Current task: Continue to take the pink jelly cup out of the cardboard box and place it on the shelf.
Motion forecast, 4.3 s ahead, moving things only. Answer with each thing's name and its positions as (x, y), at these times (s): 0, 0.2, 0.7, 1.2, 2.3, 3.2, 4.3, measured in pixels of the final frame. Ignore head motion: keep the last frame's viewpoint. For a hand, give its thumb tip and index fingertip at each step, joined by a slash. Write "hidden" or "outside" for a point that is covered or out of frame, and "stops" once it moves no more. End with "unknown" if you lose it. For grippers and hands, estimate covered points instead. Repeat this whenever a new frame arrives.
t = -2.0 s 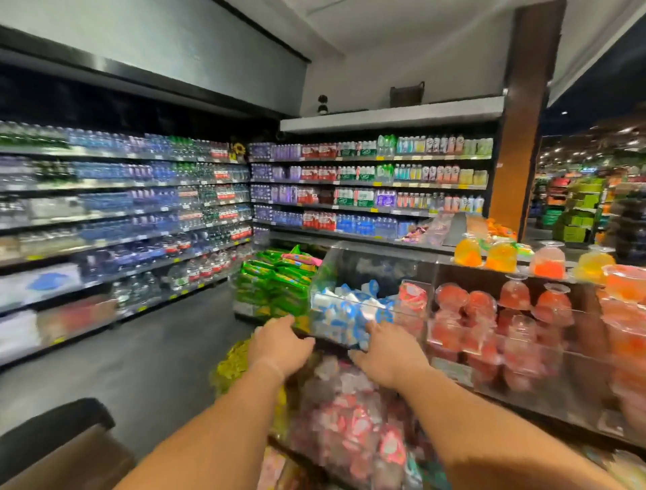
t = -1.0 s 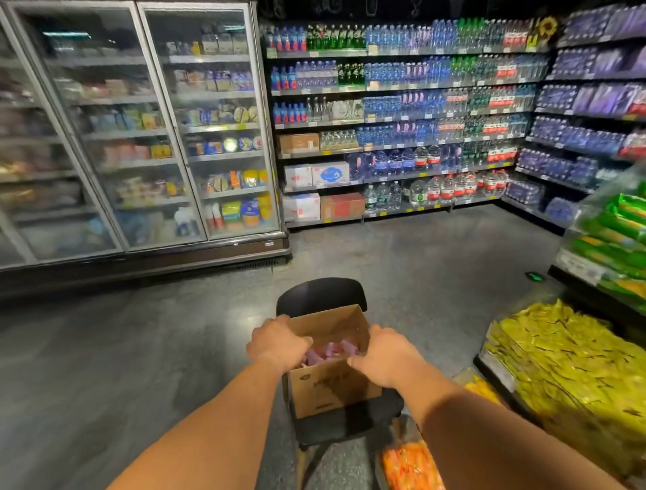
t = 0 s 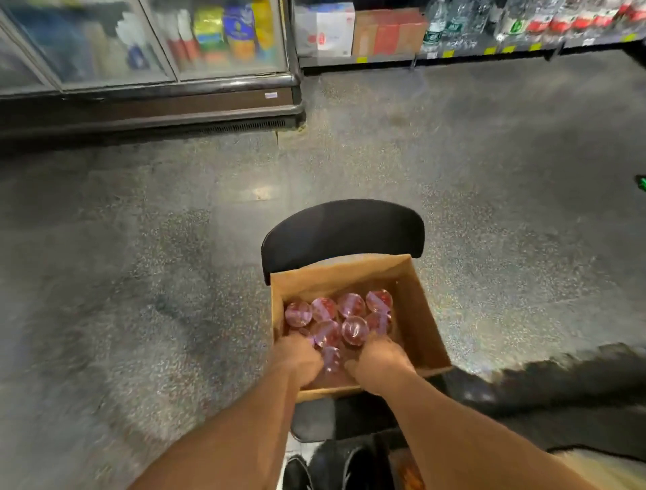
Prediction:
pink jelly cup: hidden (299, 336) (297, 343) (298, 347) (359, 293) hidden hidden
left hand: (324, 358)/(313, 354) (320, 358)/(310, 358) (313, 359)/(292, 340) (308, 354)/(301, 346) (387, 293)/(377, 294) unknown
right hand: (353, 361)/(365, 352) (341, 358)/(349, 357) (336, 362)/(339, 356) (350, 360)/(350, 358) (470, 299)/(471, 302) unknown

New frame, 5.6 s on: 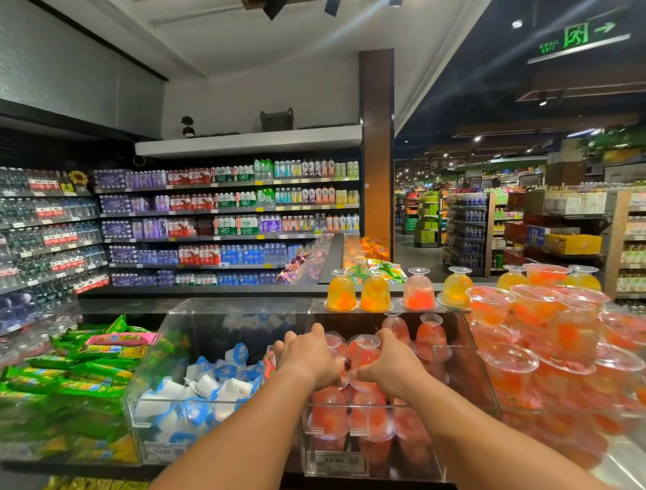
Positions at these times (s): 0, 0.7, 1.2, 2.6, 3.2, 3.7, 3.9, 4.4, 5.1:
pink jelly cup: (334, 356) (328, 368) (328, 368) (328, 368) (331, 348) (331, 344) (331, 343) (330, 342) (309, 389)
pink jelly cup: (365, 359) (367, 366) (367, 366) (367, 366) (368, 352) (365, 346) (363, 345) (364, 347) (350, 390)
left hand: (342, 362)/(320, 336) (354, 309)/(338, 322) (325, 325)/(323, 339) (359, 321)/(339, 328) (336, 360)/(333, 320) (331, 353)/(330, 322) (336, 352)/(331, 320) (339, 357)/(335, 316) outside/(9, 483)
right hand: (352, 371)/(376, 330) (381, 349)/(381, 354) (364, 320)/(373, 333) (364, 312)/(358, 326) (360, 358)/(372, 331) (351, 355)/(366, 330) (348, 354)/(365, 330) (347, 363)/(371, 317) outside/(166, 433)

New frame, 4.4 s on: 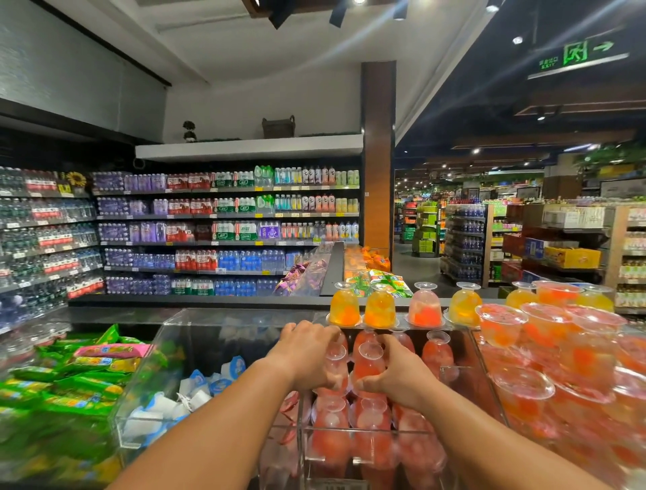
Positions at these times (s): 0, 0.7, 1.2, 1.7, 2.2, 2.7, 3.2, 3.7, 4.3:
left hand: (344, 376)/(339, 332) outside unknown
right hand: (352, 383)/(376, 333) outside/(158, 463) unknown

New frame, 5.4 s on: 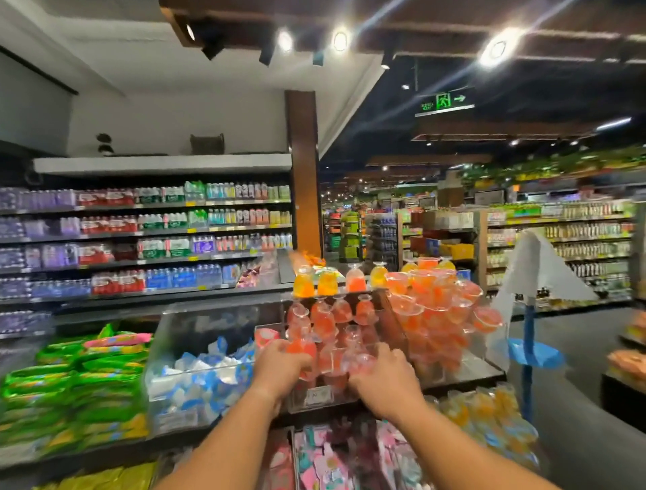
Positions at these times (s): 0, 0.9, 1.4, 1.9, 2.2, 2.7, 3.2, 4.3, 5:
pink jelly cup: (300, 353) (344, 326) (348, 326) stops
left hand: (315, 370)/(306, 353) (354, 337)/(345, 323) (364, 336)/(350, 319) (368, 335)/(355, 320) (364, 332)/(356, 319) (367, 332)/(354, 316) (353, 328)/(329, 310) unknown
right hand: (354, 377)/(372, 359) (350, 318)/(352, 294) (358, 326)/(354, 308) (364, 322)/(359, 308) (361, 319)/(357, 312) (370, 318)/(364, 308) (361, 313)/(360, 297) unknown

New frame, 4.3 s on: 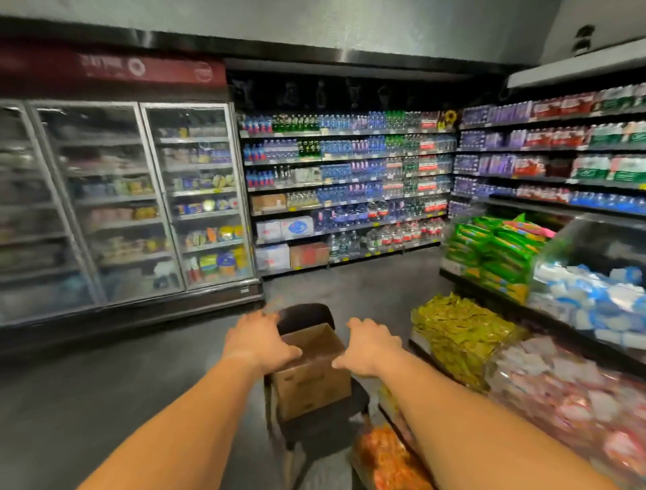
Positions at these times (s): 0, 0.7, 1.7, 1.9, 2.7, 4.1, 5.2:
pink jelly cup: hidden hidden hidden (288, 359) (289, 362) (439, 272) outside
pink jelly cup: hidden hidden (304, 351) (304, 362) hidden (482, 283) outside
left hand: (305, 349)/(280, 317) (285, 333)/(275, 320) (291, 357)/(288, 353) (291, 370)/(291, 373) (295, 373)/(295, 373) (461, 289)/(455, 275) outside
right hand: (330, 359)/(350, 324) (317, 336)/(328, 318) (307, 351)/(304, 340) (308, 364)/(306, 366) (306, 363)/(306, 366) (481, 285)/(513, 287) outside

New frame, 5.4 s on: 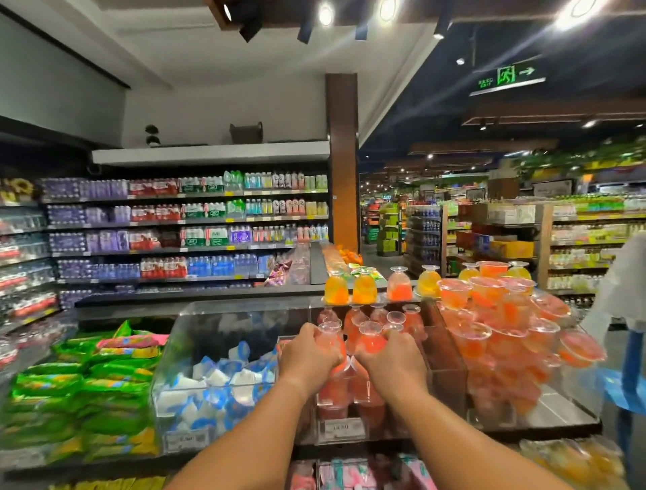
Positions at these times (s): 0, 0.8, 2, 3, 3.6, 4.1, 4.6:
pink jelly cup: (330, 346) (335, 350) (333, 351) (391, 389) hidden hidden hidden
pink jelly cup: (369, 347) (364, 347) (365, 350) (428, 386) hidden hidden hidden
left hand: (340, 354)/(325, 338) (340, 357)/(326, 347) (347, 359)/(319, 333) outside unknown
right hand: (357, 347)/(381, 335) (354, 346)/(372, 344) (354, 352)/(386, 328) outside/(363, 449) unknown

